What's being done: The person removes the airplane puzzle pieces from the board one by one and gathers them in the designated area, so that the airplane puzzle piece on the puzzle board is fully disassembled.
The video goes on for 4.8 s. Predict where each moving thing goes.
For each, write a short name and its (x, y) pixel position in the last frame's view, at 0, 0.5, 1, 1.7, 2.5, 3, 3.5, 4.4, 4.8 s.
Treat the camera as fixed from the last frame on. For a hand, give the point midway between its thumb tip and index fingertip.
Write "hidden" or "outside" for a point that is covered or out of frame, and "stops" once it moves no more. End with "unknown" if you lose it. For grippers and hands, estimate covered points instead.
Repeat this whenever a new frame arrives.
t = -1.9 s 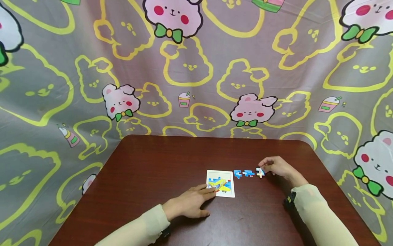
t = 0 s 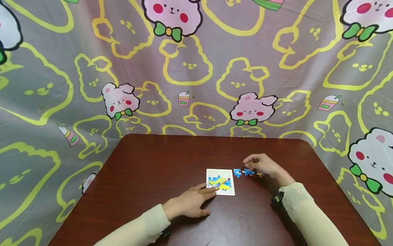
right hand: (245, 165) (236, 166) (227, 170) (219, 174) (215, 178) stops

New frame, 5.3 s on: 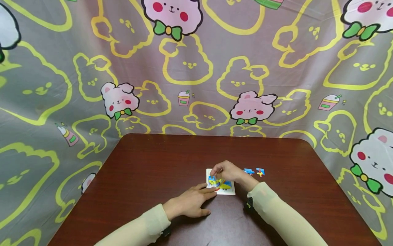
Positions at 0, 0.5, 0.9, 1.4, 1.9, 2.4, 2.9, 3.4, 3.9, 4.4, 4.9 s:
blue puzzle piece with yellow wing stripe: (212, 180) (213, 180) (217, 179) (227, 177) (236, 178) (239, 180) stops
right hand: (214, 178) (213, 177) (218, 175) (228, 174) (236, 175) (240, 178) (239, 179) (236, 176) (228, 175) (223, 176) (222, 177)

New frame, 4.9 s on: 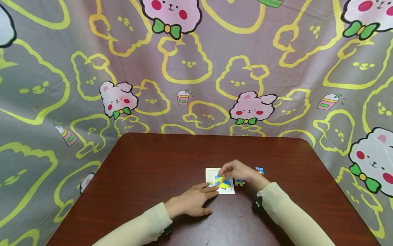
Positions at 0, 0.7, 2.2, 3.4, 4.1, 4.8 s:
yellow and blue puzzle piece with fuselage: (219, 180) (219, 180) (221, 177) (239, 176) (248, 178) (250, 182)
right hand: (221, 177) (221, 176) (222, 175) (240, 173) (250, 175) (251, 177)

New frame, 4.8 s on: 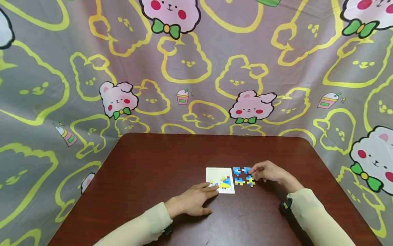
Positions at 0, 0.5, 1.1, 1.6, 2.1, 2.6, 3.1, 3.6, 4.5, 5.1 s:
right hand: (252, 176) (248, 174) (237, 174) (230, 175) (228, 176) (227, 175) (225, 175) (225, 177) stops

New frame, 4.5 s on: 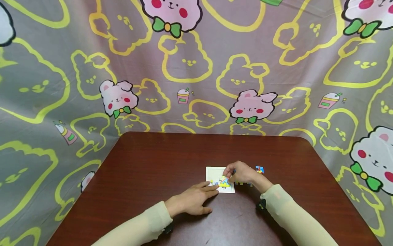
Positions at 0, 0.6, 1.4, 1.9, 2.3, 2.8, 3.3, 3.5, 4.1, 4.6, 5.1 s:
blue puzzle piece with yellow and red edges: (226, 180) (226, 179) (227, 178) (231, 179) (236, 178) (241, 176) (248, 175) (251, 175) (260, 177) (263, 179) (262, 180)
right hand: (227, 180) (226, 178) (228, 176) (232, 174) (237, 174) (243, 173) (249, 171) (252, 171) (261, 174) (264, 175) (264, 175)

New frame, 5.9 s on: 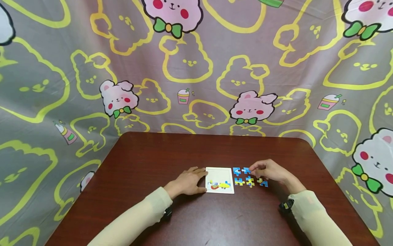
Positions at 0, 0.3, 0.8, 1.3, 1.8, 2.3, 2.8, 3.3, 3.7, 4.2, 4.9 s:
right hand: (251, 173) (244, 173) (233, 174) (225, 175) (220, 178) (216, 183) stops

